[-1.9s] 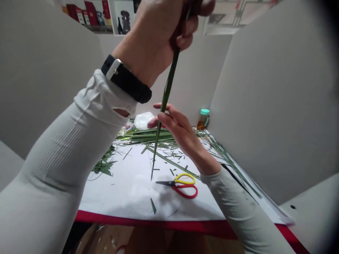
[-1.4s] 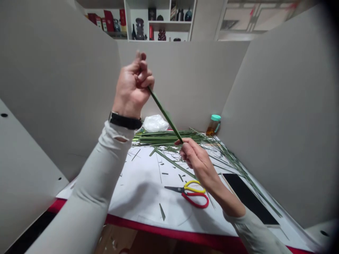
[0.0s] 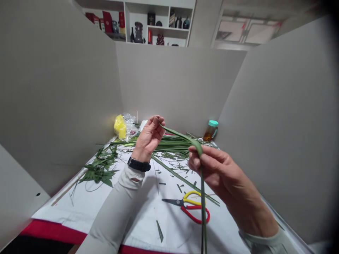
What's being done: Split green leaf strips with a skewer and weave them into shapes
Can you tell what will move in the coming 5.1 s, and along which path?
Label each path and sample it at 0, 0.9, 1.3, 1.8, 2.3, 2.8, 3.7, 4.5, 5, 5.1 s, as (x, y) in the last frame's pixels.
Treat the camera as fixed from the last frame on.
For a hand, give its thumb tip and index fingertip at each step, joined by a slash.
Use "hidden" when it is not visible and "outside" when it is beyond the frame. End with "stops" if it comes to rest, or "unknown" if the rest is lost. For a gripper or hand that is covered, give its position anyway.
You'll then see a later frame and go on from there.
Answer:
long green leaf strip: (197, 145) (217, 149) (211, 155) (212, 157) (214, 162) (211, 164) (209, 164) (207, 154) stops
left hand: (159, 116)/(158, 118) (206, 168)/(199, 168) (212, 173)/(201, 173) (210, 173)/(201, 176) (205, 176)/(201, 169) (207, 174)/(210, 185) (210, 180)/(204, 186) (205, 175)/(198, 181) stops
right hand: (199, 154)/(191, 149) (219, 128)/(218, 122) (215, 131)/(213, 129) (215, 135)/(213, 131) (215, 141)/(215, 133) (209, 145)/(211, 136) (213, 145)/(214, 143) (205, 158)/(206, 154) (202, 164)/(204, 167) (205, 162)/(205, 162)

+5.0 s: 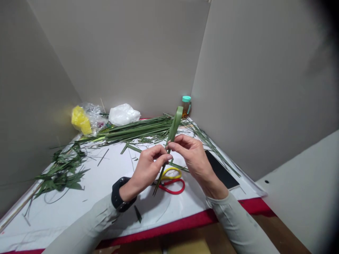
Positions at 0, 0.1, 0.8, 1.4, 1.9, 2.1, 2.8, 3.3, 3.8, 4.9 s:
long green leaf strip: (173, 132) (171, 132) (148, 126) (156, 124) (169, 128) (175, 129) (174, 121) (168, 128) (175, 146) (171, 151)
red and yellow scissors: (166, 181) (166, 181) (174, 172) (191, 166) (193, 166) (194, 165) (189, 165) (172, 177) stops
left hand: (172, 155)/(167, 162) (171, 153)/(166, 160) (155, 135)/(149, 140) (159, 135)/(153, 142) (171, 141)/(163, 147) (174, 143)/(167, 149) (174, 135)/(166, 138) (164, 149)/(157, 153) (169, 171)/(161, 176) (156, 171)/(147, 186)
right hand: (166, 143)/(170, 145) (170, 140)/(171, 140) (184, 176)/(178, 173) (184, 179)/(179, 166) (186, 167)/(181, 164) (189, 165)/(182, 164) (185, 165)/(182, 166) (181, 138)/(181, 129) (188, 126)/(179, 123) (189, 132)/(182, 131)

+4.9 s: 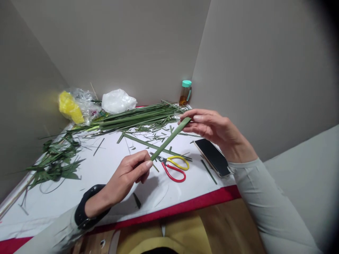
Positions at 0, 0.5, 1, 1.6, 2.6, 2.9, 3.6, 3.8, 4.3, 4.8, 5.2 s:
long green leaf strip: (169, 140) (171, 147) (169, 142) (159, 139) (138, 148) (135, 145) (133, 152) (135, 158) (139, 165) (136, 168) (114, 151)
left hand: (154, 160)/(144, 176) (156, 167)/(147, 183) (152, 161)/(141, 181) (136, 153)/(139, 150) (127, 144)/(135, 144) (146, 150)/(150, 152) (138, 154)/(145, 161) (129, 153)/(135, 159) (128, 155)/(131, 155) (125, 151)/(135, 151) (120, 153)/(129, 154)
right hand: (190, 118)/(182, 117) (185, 121)/(184, 119) (185, 120)/(186, 116) (179, 120)/(181, 117) (166, 160)/(170, 153) (158, 162)/(164, 155) (158, 171)/(162, 166) (159, 177)/(163, 171) (158, 187)/(160, 183) (145, 190)/(149, 186) (159, 179)/(155, 174)

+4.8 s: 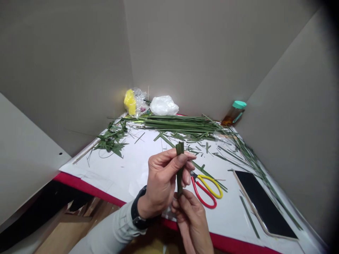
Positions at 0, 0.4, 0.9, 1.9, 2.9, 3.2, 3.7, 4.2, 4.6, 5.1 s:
long green leaf strip: (180, 169) (182, 149) (184, 149) (189, 145) (191, 153) (188, 152) (177, 153) (163, 140) (162, 147) (168, 151)
red and yellow scissors: (200, 183) (200, 183) (198, 182) (221, 170) (214, 174) (213, 174) (215, 162) (197, 160) (189, 169) (205, 169)
left hand: (189, 152)/(195, 156) (187, 152)/(193, 157) (180, 146)/(190, 149) (194, 147)/(196, 153) (195, 156)/(198, 162) (194, 154)/(195, 161) (187, 138)/(187, 146) (147, 111)/(153, 110) (142, 119)/(146, 117) (143, 126)/(148, 125)
right hand: (179, 194)/(178, 192) (190, 190)/(186, 183) (204, 187)/(199, 179) (212, 183)/(206, 157) (205, 172)/(199, 166) (206, 170)/(199, 166) (207, 157)/(201, 155) (184, 165)/(189, 151) (173, 165)/(182, 158) (186, 167)/(194, 160)

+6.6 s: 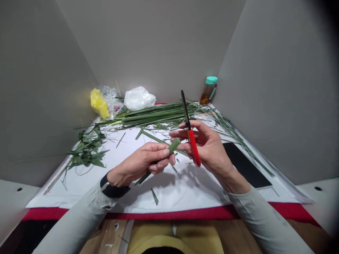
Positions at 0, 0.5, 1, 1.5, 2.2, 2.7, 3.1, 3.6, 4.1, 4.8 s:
long green leaf strip: (167, 152) (168, 149) (147, 135) (150, 138) (154, 141) (154, 137) (163, 142) (166, 141) (176, 139) (178, 139)
red and yellow scissors: (191, 138) (194, 131) (189, 143) (184, 154) (182, 154) (196, 138) stops
left hand: (172, 149)/(173, 163) (172, 147)/(169, 161) (151, 133)/(149, 147) (153, 136)/(153, 149) (157, 140)/(155, 154) (157, 138)/(157, 150) (163, 143)/(163, 156) (169, 146)/(169, 156) (173, 150)/(172, 161) (171, 149)/(168, 161)
right hand: (176, 146)/(183, 127) (180, 138)/(185, 126) unknown

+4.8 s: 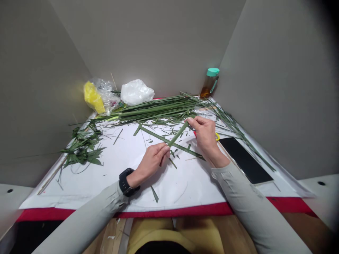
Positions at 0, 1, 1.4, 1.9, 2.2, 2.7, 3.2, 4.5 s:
long green leaf strip: (179, 134) (181, 135) (185, 136) (188, 133) (179, 131) (182, 141) (170, 144) (168, 139)
left hand: (171, 145)/(168, 158) (172, 149)/(169, 161) (176, 151)/(172, 162) (175, 151)/(172, 163) (165, 142)/(163, 154) (170, 143)/(176, 147) (172, 148)/(176, 152) (166, 141)/(171, 151)
right hand: (189, 119)/(189, 125) (189, 119)/(192, 125) (192, 118)/(195, 125) (195, 116)/(197, 123) (191, 116)/(192, 125) (192, 116)/(195, 123) (177, 123)/(178, 130) (166, 139)/(169, 142)

